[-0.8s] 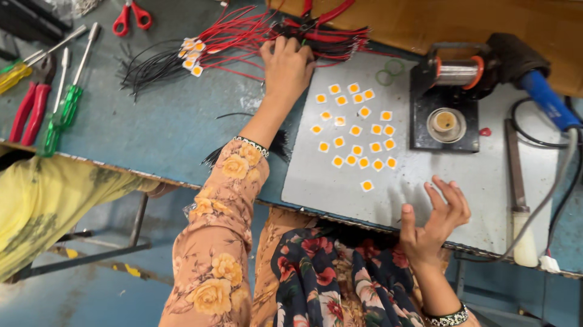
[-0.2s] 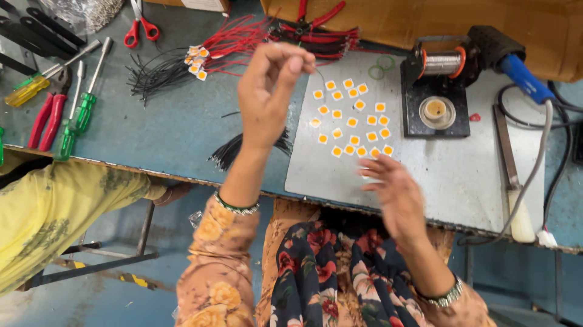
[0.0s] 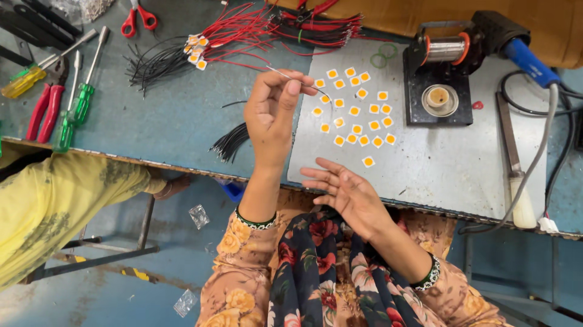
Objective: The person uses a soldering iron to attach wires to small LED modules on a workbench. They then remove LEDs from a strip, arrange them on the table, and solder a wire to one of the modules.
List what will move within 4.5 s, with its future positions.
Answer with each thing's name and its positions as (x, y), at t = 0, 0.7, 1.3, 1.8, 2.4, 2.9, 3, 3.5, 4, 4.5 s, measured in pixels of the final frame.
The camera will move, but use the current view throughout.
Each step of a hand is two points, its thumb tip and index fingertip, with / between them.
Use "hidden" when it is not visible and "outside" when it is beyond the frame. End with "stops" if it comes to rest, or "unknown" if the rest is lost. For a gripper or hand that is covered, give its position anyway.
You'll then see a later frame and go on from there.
thin silver solder wire: (323, 94) (339, 116) (309, 119) (294, 142) (341, 139) (328, 170) (320, 170) (304, 136) (294, 141) (302, 148)
blue-handled soldering iron: (519, 53) (519, 53) (519, 53) (519, 53) (519, 53) (519, 53) (519, 53) (519, 53) (527, 58) (528, 178)
left hand: (296, 82)/(297, 78) (299, 103)/(305, 96) (269, 100)/(274, 92) (254, 100)/(261, 95) (290, 144)/(272, 115) (320, 134)/(323, 125) (325, 122)/(329, 114) (319, 136)/(319, 133) (322, 141)/(320, 138) (336, 150)/(332, 148)
right hand: (345, 173)/(319, 160) (312, 189)/(301, 175) (313, 201)/(307, 201) (354, 211)/(350, 209) (367, 206)/(363, 200) (341, 226)/(344, 217) (324, 234)/(326, 219) (505, 111)/(547, 99) (534, 63)/(546, 57) (569, 201)/(552, 190)

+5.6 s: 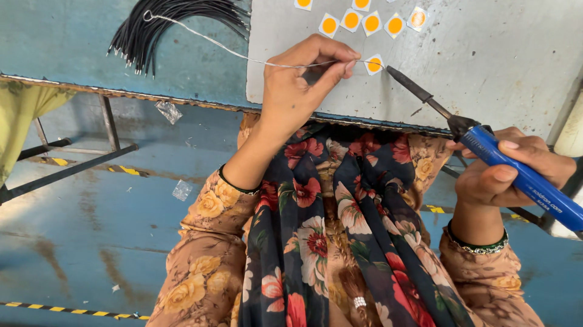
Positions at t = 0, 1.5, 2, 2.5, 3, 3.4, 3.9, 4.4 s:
thin silver solder wire: (260, 62) (259, 65) (260, 66) (259, 64) (259, 66) (258, 67) (272, 94) (270, 95)
blue-handled soldering iron: (483, 145) (463, 145) (465, 150) (445, 149) (420, 152) (484, 140) (465, 120) (453, 119)
left hand: (344, 62)/(348, 54) (341, 59)/(343, 52) (338, 59)/(339, 51) (332, 57)/(334, 49) (330, 59)/(332, 51) (328, 57)/(330, 47) (330, 67)/(323, 66) (329, 66)/(322, 67)
right hand: (496, 172)/(518, 146) (479, 162)/(494, 141) (481, 162)/(497, 151) (451, 160)/(479, 146) (431, 158)/(454, 144) (506, 152)/(529, 131) (487, 140)/(514, 109) (475, 135)/(498, 108)

